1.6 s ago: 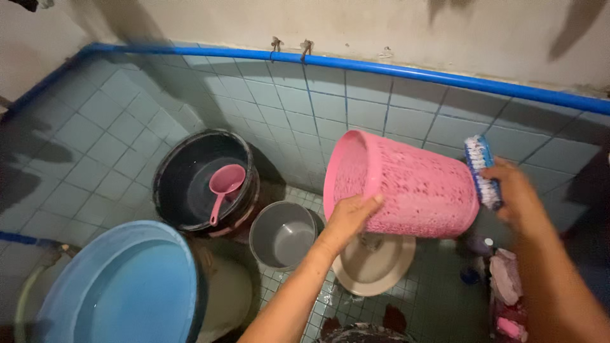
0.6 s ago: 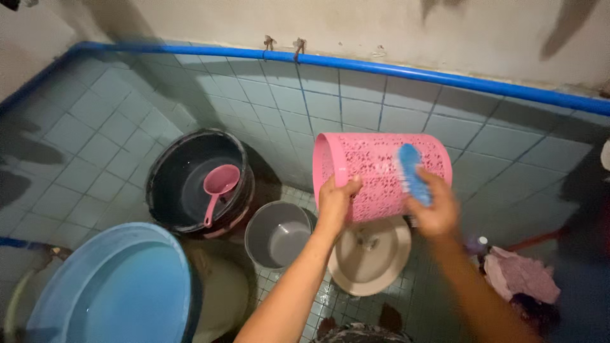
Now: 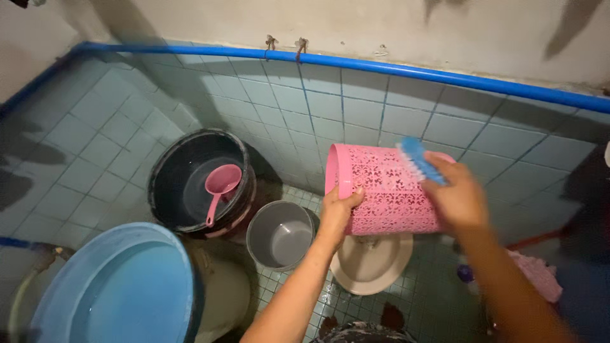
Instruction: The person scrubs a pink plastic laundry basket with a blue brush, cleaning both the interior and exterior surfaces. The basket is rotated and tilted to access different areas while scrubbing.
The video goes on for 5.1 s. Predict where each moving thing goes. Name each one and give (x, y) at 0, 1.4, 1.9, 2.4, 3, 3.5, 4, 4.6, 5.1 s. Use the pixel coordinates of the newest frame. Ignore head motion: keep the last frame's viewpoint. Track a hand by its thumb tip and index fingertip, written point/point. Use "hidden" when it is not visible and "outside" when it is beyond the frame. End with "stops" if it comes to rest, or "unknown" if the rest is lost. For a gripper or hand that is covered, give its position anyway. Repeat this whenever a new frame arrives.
pink plastic basket: (391, 190) (361, 171) (377, 188) (366, 189) (379, 190) (385, 203) (377, 188) (378, 190) (386, 193)
blue scrub brush: (421, 162) (461, 170) (451, 142) (425, 179) (440, 142) (426, 141) (420, 158) (438, 165) (413, 179)
left hand: (360, 191)/(362, 184) (297, 190)/(310, 182) (306, 201)/(319, 193) (301, 200)/(314, 193) (308, 199)/(321, 190) (319, 199)/(329, 192) (339, 191)/(342, 181) (343, 177)/(352, 175) (337, 172)/(347, 169)
right hand: (425, 188)/(433, 158) (468, 193)/(467, 161) (455, 164)/(459, 131) (432, 207)/(434, 171) (445, 157)/(449, 124) (434, 162)/(440, 129) (425, 182)/(429, 151) (433, 182)/(446, 156) (412, 205)/(419, 176)

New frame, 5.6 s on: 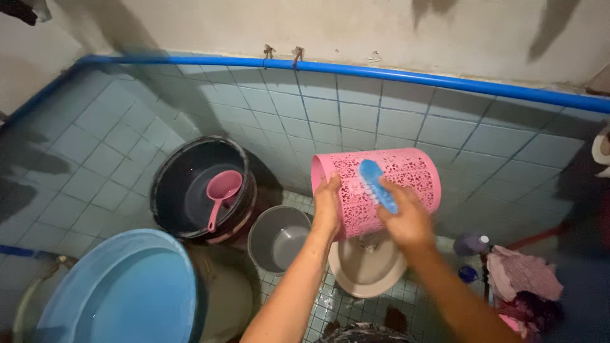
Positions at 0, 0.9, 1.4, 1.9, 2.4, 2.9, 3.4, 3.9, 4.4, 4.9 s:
pink plastic basket: (376, 191) (378, 195) (384, 194) (366, 189) (373, 192) (383, 192) (387, 182) (384, 179) (401, 173) (390, 176)
blue scrub brush: (377, 186) (420, 162) (451, 180) (414, 173) (407, 163) (452, 174) (466, 174) (440, 153) (468, 135) (431, 129)
left hand: (334, 174)/(342, 167) (348, 182)/(357, 184) (368, 191)/(369, 178) (373, 197)/(374, 177) (363, 196)/(363, 180) (364, 180)/(365, 175) (357, 182)/(357, 160) (367, 176)/(371, 168) (368, 179)/(372, 171) (363, 177)/(365, 169)
right hand: (381, 210)/(386, 181) (419, 186)/(429, 160) (452, 183)/(451, 168) (409, 194)/(422, 168) (406, 185)/(415, 161) (451, 173)/(451, 162) (466, 172)/(457, 160) (433, 177)/(448, 149) (461, 155)/(476, 125) (434, 158)/(440, 128)

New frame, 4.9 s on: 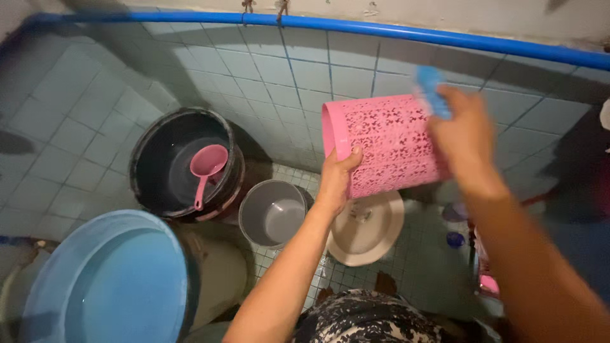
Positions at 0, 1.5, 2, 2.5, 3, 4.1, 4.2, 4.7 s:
pink plastic basket: (387, 146) (394, 147) (381, 141) (375, 152) (378, 157) (382, 160) (382, 168) (374, 158)
blue scrub brush: (433, 93) (477, 133) (466, 140) (374, 145) (391, 137) (461, 148) (459, 149) (440, 133)
left hand: (358, 148)/(360, 139) (361, 154)/(361, 135) (362, 147)/(367, 140) (339, 130)/(350, 144) (345, 133)/(354, 152) (354, 154)/(358, 147) (346, 140)/(359, 146) (352, 137)/(356, 136)
right hand: (434, 126)/(442, 92) (476, 130)/(469, 118) (465, 149)/(474, 127) (373, 169)/(382, 141) (390, 162)/(399, 134) (461, 149)/(453, 132) (462, 151)/(456, 132) (429, 156)/(446, 128)

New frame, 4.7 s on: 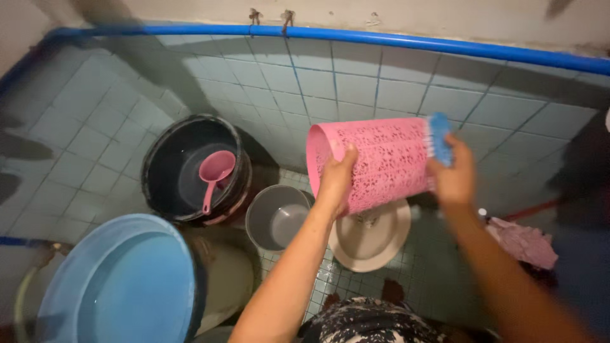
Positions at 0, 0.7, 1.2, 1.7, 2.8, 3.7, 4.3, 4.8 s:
pink plastic basket: (374, 165) (367, 167) (389, 184) (407, 183) (397, 202) (408, 210) (404, 196) (387, 193)
blue scrub brush: (439, 140) (423, 148) (396, 137) (382, 133) (373, 135) (372, 128) (389, 107) (365, 116)
left hand: (351, 144)/(356, 143) (353, 161)/(356, 157) (389, 192)/(387, 177) (386, 191)/(380, 160) (386, 210)/(385, 180) (378, 201)/(382, 179) (372, 190)/(375, 171) (376, 164)/(370, 160)
right hand: (429, 162)/(445, 134) (421, 169)/(428, 140) (403, 159)/(400, 129) (392, 156)/(387, 126) (368, 160)/(369, 136) (373, 154)/(387, 137) (382, 135)/(392, 122) (360, 141)/(379, 132)

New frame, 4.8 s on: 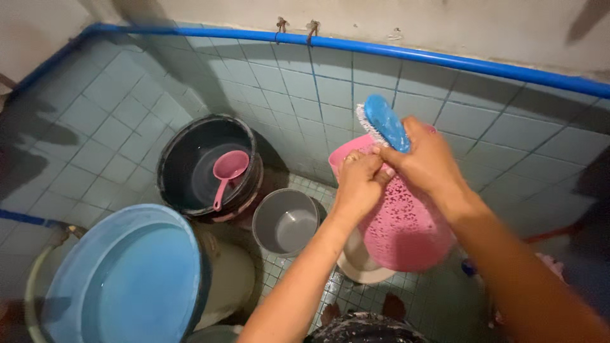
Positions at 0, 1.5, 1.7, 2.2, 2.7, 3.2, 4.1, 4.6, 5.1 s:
pink plastic basket: (400, 202) (397, 206) (394, 208) (393, 204) (394, 205) (394, 202) (384, 203) (391, 201) (390, 203)
blue scrub brush: (384, 125) (416, 89) (450, 97) (391, 96) (446, 92) (395, 83) (401, 92) (402, 90) (406, 85)
left hand: (391, 173)/(385, 168) (352, 119)/(349, 142) (344, 115)/(345, 141) (375, 126)/(371, 149) (343, 116)/(346, 136) (365, 117)/(360, 141) (352, 119)/(346, 147) (368, 129)/(361, 149) (343, 118)/(342, 140)
right hand: (378, 149)/(397, 142) (399, 112)/(418, 106) (430, 106)/(437, 100) (376, 124)/(398, 117) (427, 103)/(437, 96) (381, 113)/(401, 102) (387, 117)/(401, 105) (387, 117)/(402, 105) (391, 109)/(404, 98)

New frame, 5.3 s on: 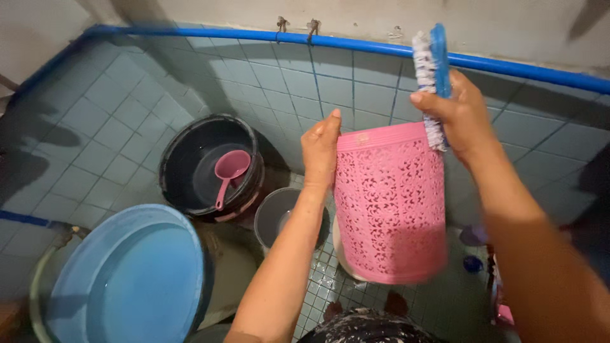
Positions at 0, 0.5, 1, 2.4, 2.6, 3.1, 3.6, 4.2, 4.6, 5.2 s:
pink plastic basket: (391, 202) (388, 201) (392, 196) (380, 192) (386, 194) (375, 180) (374, 179) (370, 174) (372, 167) (380, 140)
blue scrub brush: (432, 86) (386, 91) (399, 89) (426, 91) (382, 90) (434, 94) (438, 99) (396, 98) (433, 108) (381, 160)
left hand: (334, 114)/(333, 139) (367, 122)/(362, 143) (377, 134)/(364, 156) (343, 118)/(337, 140) (373, 126)/(361, 151) (341, 117)/(333, 140) (345, 118)/(335, 147) (359, 124)/(347, 155) (340, 123)/(329, 139) (360, 187)/(363, 172)
right hand: (415, 97)/(423, 87) (375, 119)/(394, 110) (382, 114)/(397, 104) (401, 102)/(414, 92) (369, 117)/(390, 111) (409, 105)/(419, 89) (414, 114)/(422, 92) (380, 123)/(394, 108) (410, 133)/(422, 100) (381, 185)/(396, 169)

